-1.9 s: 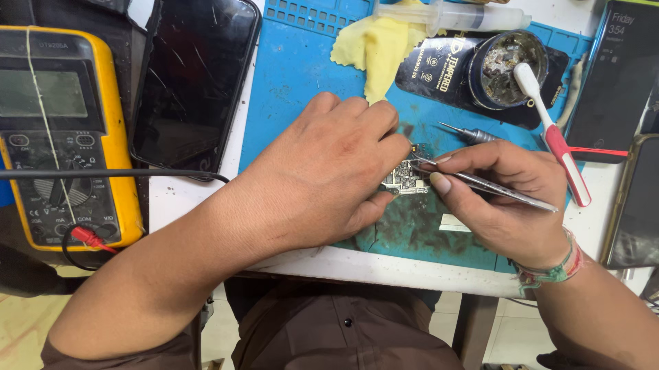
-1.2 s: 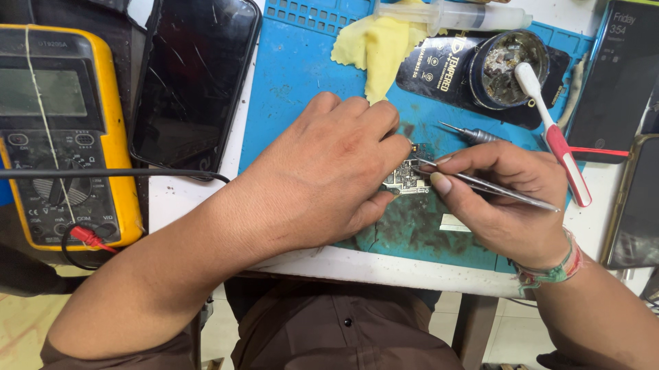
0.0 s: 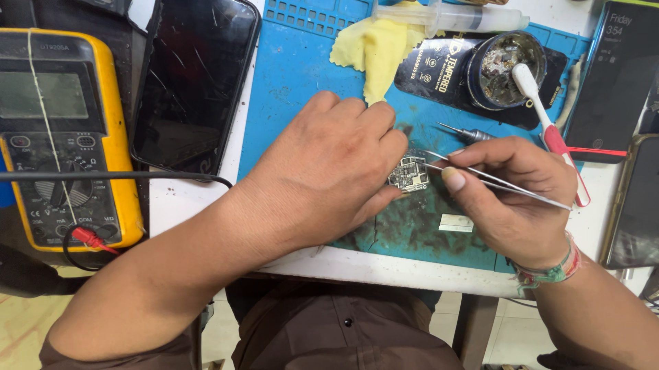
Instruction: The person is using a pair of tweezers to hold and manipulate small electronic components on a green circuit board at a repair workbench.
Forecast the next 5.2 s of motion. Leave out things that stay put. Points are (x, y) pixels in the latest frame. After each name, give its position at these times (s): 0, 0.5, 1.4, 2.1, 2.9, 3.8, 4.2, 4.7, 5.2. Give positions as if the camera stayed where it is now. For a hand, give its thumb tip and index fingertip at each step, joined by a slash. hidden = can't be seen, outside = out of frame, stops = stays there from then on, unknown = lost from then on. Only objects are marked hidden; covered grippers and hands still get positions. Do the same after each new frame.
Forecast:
metal tweezers: (496, 183) (523, 181) (479, 188) (477, 188) (478, 187) (479, 187) (476, 187) (475, 190) (478, 185)
small green circuit board: (405, 176) (401, 179) (405, 161) stops
left hand: (393, 197)/(379, 157) (366, 209)/(421, 136) (392, 199)/(389, 131) (392, 200)/(385, 136) stops
right hand: (455, 176)/(457, 165) (482, 168)/(488, 153) (442, 188)/(445, 169) (439, 184)/(442, 168) (440, 184)/(445, 168) (441, 184)/(442, 170) (438, 183)/(440, 169) (438, 186)/(440, 172) (441, 182)/(444, 168)

